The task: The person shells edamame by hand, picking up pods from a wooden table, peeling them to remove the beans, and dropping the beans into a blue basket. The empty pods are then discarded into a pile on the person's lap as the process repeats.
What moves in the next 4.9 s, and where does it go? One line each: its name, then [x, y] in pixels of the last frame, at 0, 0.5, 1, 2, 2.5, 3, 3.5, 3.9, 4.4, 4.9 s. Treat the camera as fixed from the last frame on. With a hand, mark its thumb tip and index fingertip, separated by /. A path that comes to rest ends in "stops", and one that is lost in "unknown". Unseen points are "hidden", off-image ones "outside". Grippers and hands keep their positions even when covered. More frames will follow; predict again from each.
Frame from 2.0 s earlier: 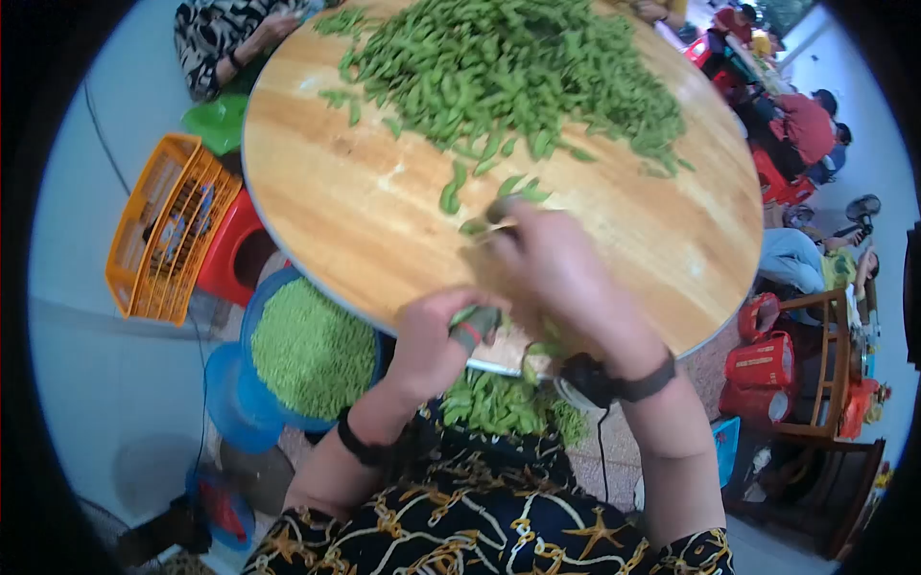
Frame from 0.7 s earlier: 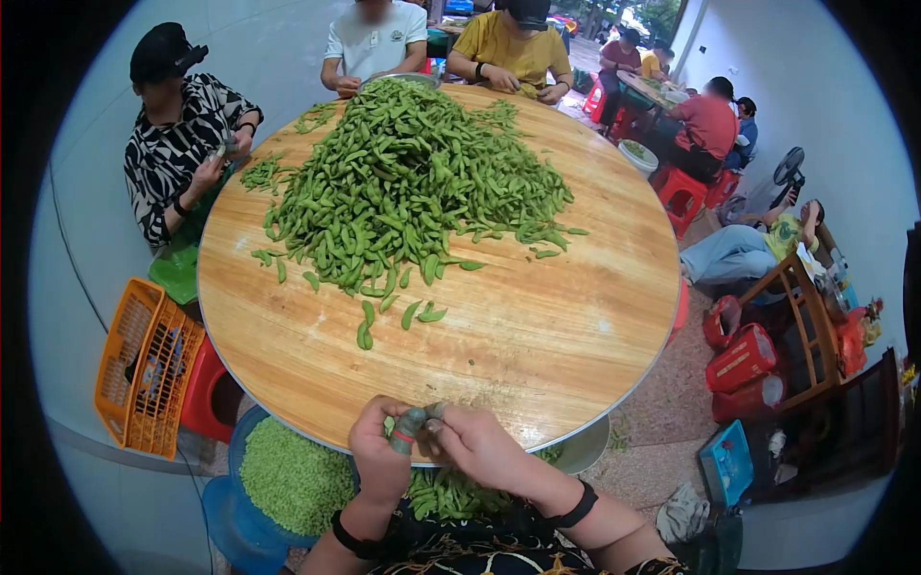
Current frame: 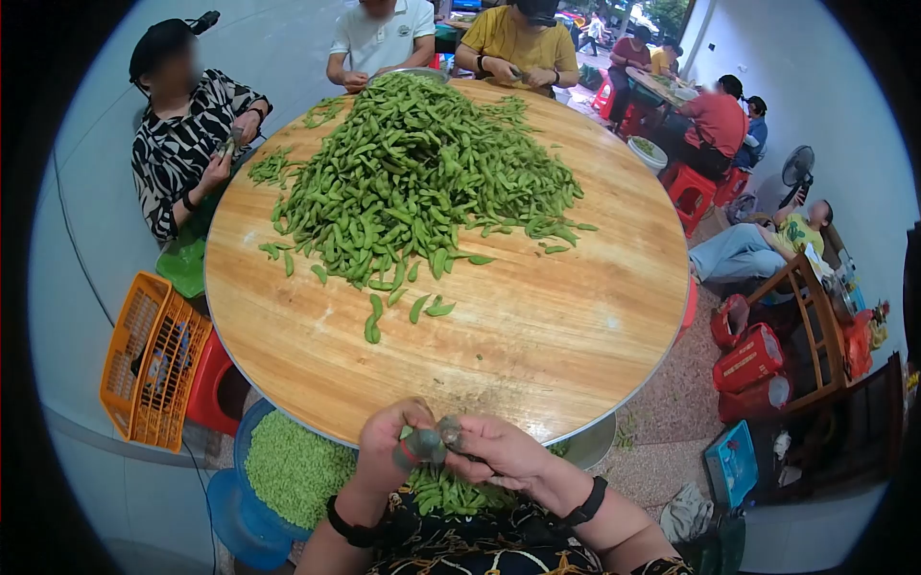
green edamame pod: [440, 440] [431, 410] [462, 412] hidden hidden hidden hidden hidden hidden hidden
handful of edamame pods: hidden hidden [443, 187] [440, 327] stops
green edamame pod: hidden hidden hidden [456, 370] [466, 424] [473, 434] [467, 427] [456, 438] [431, 435] hidden
handful of shelled beans: [406, 433] [397, 413] [403, 420] [416, 434] [431, 421] [431, 428] [430, 435] hidden hidden hidden
left hand: [435, 435]/[426, 434] [418, 411]/[415, 403] [402, 414]/[411, 397] [444, 431]/[450, 416] [456, 418]/[448, 410] [462, 430]/[460, 426] [457, 432]/[454, 415] [444, 465]/[456, 445] [296, 426]/[302, 413] [252, 452]/[253, 446]
right hand: [447, 435]/[447, 455] [435, 400]/[433, 417] [433, 204]/[441, 194] [474, 380]/[484, 379] [483, 424]/[484, 447] [479, 435]/[472, 444] [476, 421]/[470, 425] [461, 428]/[454, 435] [455, 423]/[454, 409] [424, 381]/[429, 369]

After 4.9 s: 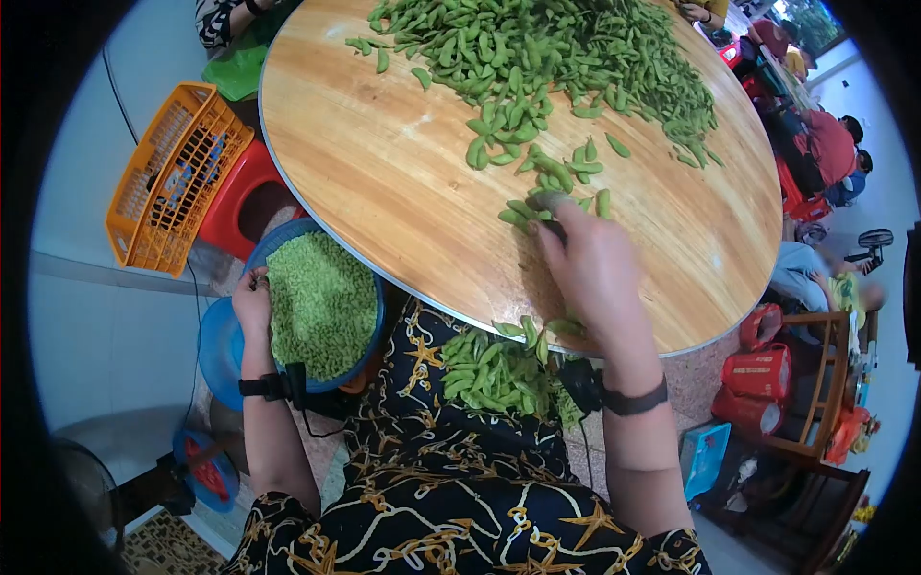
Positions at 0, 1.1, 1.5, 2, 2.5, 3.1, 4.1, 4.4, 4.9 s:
green edamame pod: hidden hidden [577, 277] [559, 273] [557, 292] [549, 277] [515, 331] hidden hidden
green edamame pod: hidden hidden hidden [521, 225] [521, 225] [521, 225] [521, 225] [527, 221] [548, 291]
handful of shelled beans: hidden hidden hidden hidden hidden hidden [465, 249] [483, 257] [513, 271]
left hand: [262, 281]/[266, 274] [532, 250]/[540, 228] [590, 265]/[588, 252] [569, 251]/[567, 253] [576, 257]/[577, 258] [549, 272]/[572, 248] [449, 216]/[460, 220] [490, 239]/[502, 222] [544, 284]/[540, 271]
right hand: [540, 233]/[551, 221] [593, 267]/[602, 265] [596, 285]/[592, 287] [598, 284]/[584, 311] [582, 289]/[577, 317] [574, 284]/[572, 290] [548, 271]/[568, 270] [540, 247]/[557, 248] [577, 300]/[564, 327]

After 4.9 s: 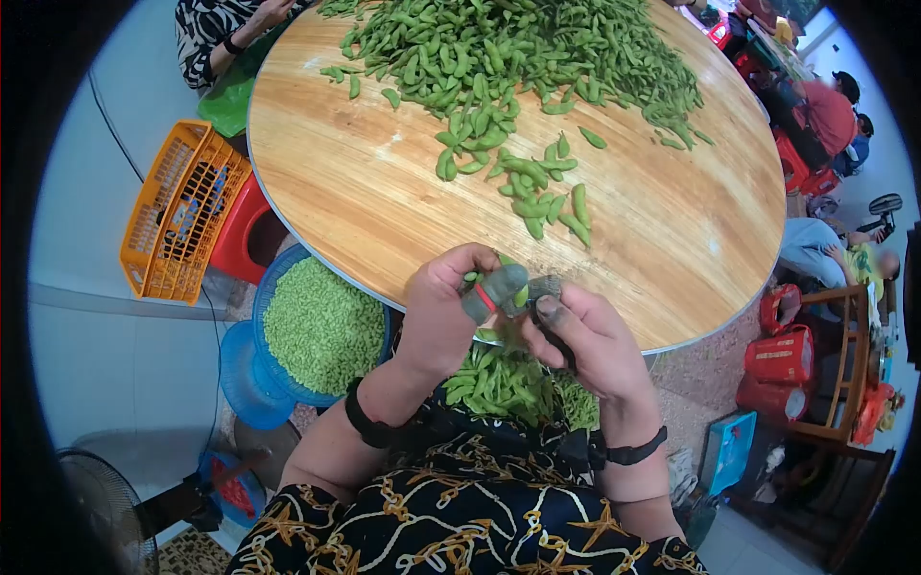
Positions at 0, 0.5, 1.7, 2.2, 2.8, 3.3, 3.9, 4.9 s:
green edamame pod: [520, 293] [523, 286] [508, 329] [525, 324] hidden hidden hidden hidden
green edamame pod: [534, 226] [534, 226] [534, 226] [535, 213] [522, 272] [501, 293] [516, 305] [527, 264]
handful of shelled beans: [472, 277] [501, 291] hidden [466, 255] [476, 276] hidden hidden [491, 277]
left hand: [504, 287]/[500, 274] [556, 313]/[544, 291] [487, 308]/[498, 284] [492, 250]/[491, 227] [518, 284]/[519, 268] [491, 266]/[508, 281] [520, 306]/[520, 273] [539, 284]/[521, 274]
right hand: [541, 300]/[530, 328] [551, 298]/[542, 314] [521, 290]/[514, 297] [545, 220]/[553, 211] [546, 280]/[533, 309] [547, 299]/[544, 267] [522, 310]/[528, 313] [546, 295]/[542, 293]

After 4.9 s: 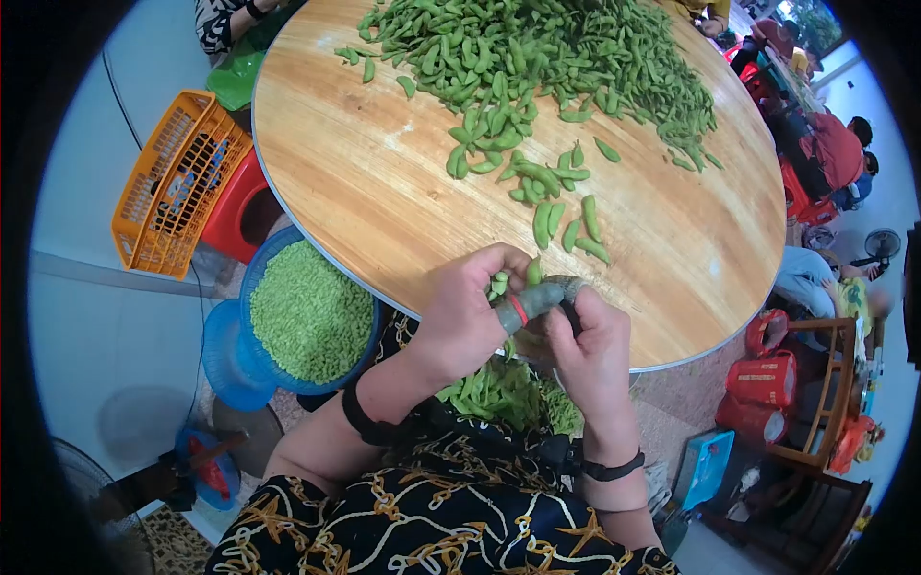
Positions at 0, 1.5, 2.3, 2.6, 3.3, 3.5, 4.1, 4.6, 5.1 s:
green edamame pod: [534, 273] [527, 336] hidden hidden hidden hidden hidden hidden hidden
green edamame pod: [591, 249] [576, 255] [550, 263] [538, 281] [536, 296] [533, 326] [522, 332] hidden hidden
green edamame pod: [570, 234] [570, 234] [570, 234] [570, 234] [570, 234] [570, 234] [562, 236] [550, 291] [548, 304]
handful of shelled beans: [498, 285] hidden [500, 279] [503, 285] [510, 299] [498, 289] [464, 260] [501, 275] [509, 281]
left hand: [546, 296]/[528, 284] [529, 301]/[544, 270] [539, 278]/[534, 272] [532, 277]/[538, 266] [524, 293]/[541, 248] [521, 310]/[539, 264] [494, 261]/[503, 245] [532, 286]/[528, 269] [544, 287]/[536, 285]
right hand: [551, 307]/[547, 305] [592, 275]/[607, 266] [558, 296]/[536, 315] [554, 289]/[534, 296] [557, 271]/[547, 268] [544, 290]/[539, 291] [560, 250]/[579, 246] [562, 294]/[552, 306] [571, 299]/[557, 323]

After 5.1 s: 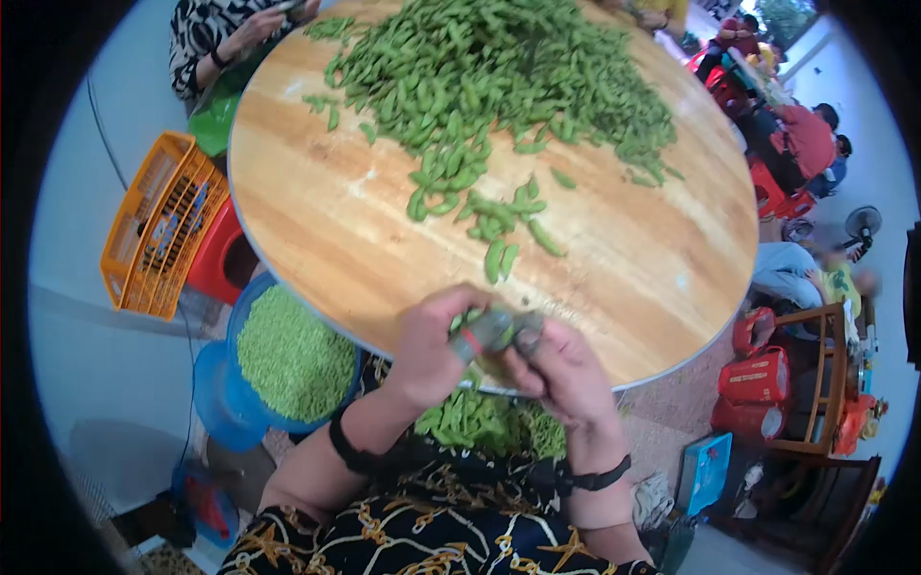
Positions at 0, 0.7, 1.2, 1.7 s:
green edamame pod: [505, 336] [493, 331] [493, 318] [485, 339]
handful of shelled beans: [466, 318] [457, 311] [440, 301] hidden
left hand: [499, 321]/[492, 319] [483, 326]/[488, 293] [467, 310]/[478, 293] [475, 306]/[480, 306]
right hand: [524, 330]/[513, 354] [505, 322]/[492, 333] [508, 326]/[508, 327] [496, 330]/[496, 358]

